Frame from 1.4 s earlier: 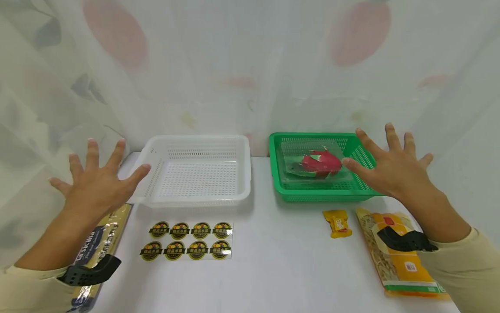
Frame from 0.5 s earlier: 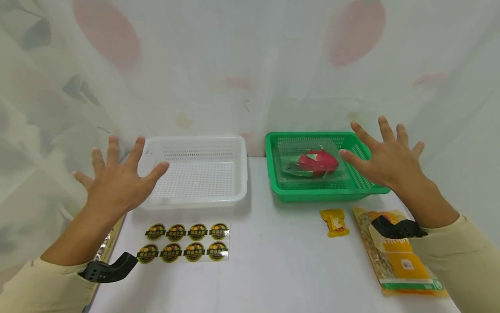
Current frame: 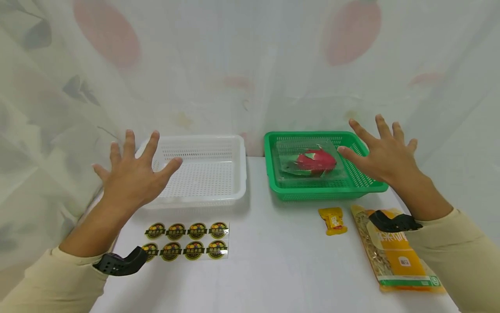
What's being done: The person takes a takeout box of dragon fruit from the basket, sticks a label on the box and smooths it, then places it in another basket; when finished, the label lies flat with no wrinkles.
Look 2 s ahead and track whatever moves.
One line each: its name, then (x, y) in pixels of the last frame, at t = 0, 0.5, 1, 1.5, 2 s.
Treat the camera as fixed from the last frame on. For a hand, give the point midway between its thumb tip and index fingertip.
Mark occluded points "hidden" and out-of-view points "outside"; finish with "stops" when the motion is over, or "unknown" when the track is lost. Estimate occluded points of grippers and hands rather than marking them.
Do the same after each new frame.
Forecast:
left hand: (160, 145) (174, 144) (190, 145) (212, 145) (226, 149)

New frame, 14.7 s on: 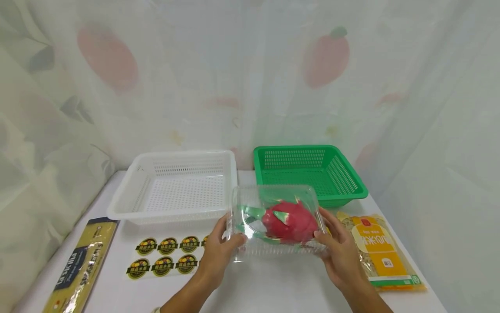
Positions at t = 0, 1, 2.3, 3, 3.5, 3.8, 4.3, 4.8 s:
clear plastic takeout box with dragon fruit: (277, 220) (276, 240) (279, 242) stops
left hand: (236, 224) (235, 242) (239, 247) (231, 244) (221, 242) (213, 239) (202, 238) (193, 235)
right hand: (313, 219) (308, 238) stops

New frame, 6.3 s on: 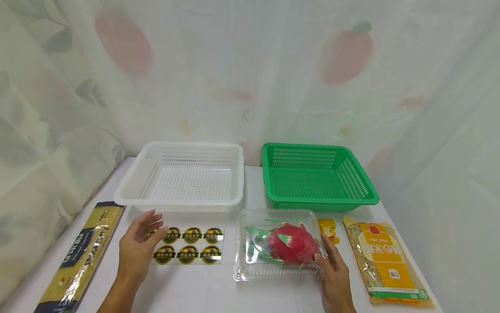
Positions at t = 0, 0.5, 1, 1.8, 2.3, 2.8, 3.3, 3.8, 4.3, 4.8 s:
sheet of round black and gold labels: (178, 245) (178, 245) (178, 245) (178, 245) (178, 245) (179, 246) (178, 250) (171, 250) (167, 251) (164, 251)
left hand: (154, 219) (142, 223) (133, 225) (133, 229) (132, 231) (134, 231) (134, 232) (129, 232) (124, 234) (116, 226)
right hand: (313, 243) (313, 242) (314, 242) (315, 242) (315, 242) (316, 241) (315, 241) (319, 241) (330, 235) (335, 228)

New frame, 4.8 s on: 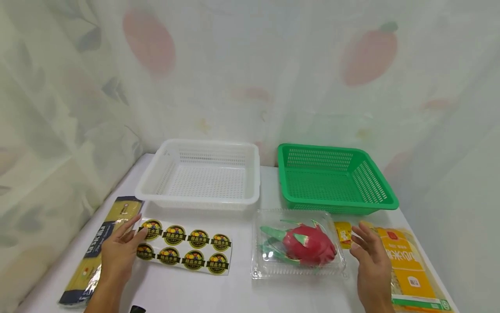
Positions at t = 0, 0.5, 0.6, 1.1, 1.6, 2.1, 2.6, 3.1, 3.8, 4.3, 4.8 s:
right hand: (354, 231) (346, 217) (342, 213) (304, 204) (252, 192) (211, 189) (185, 196) (163, 206) (150, 217) (148, 219) (145, 222)

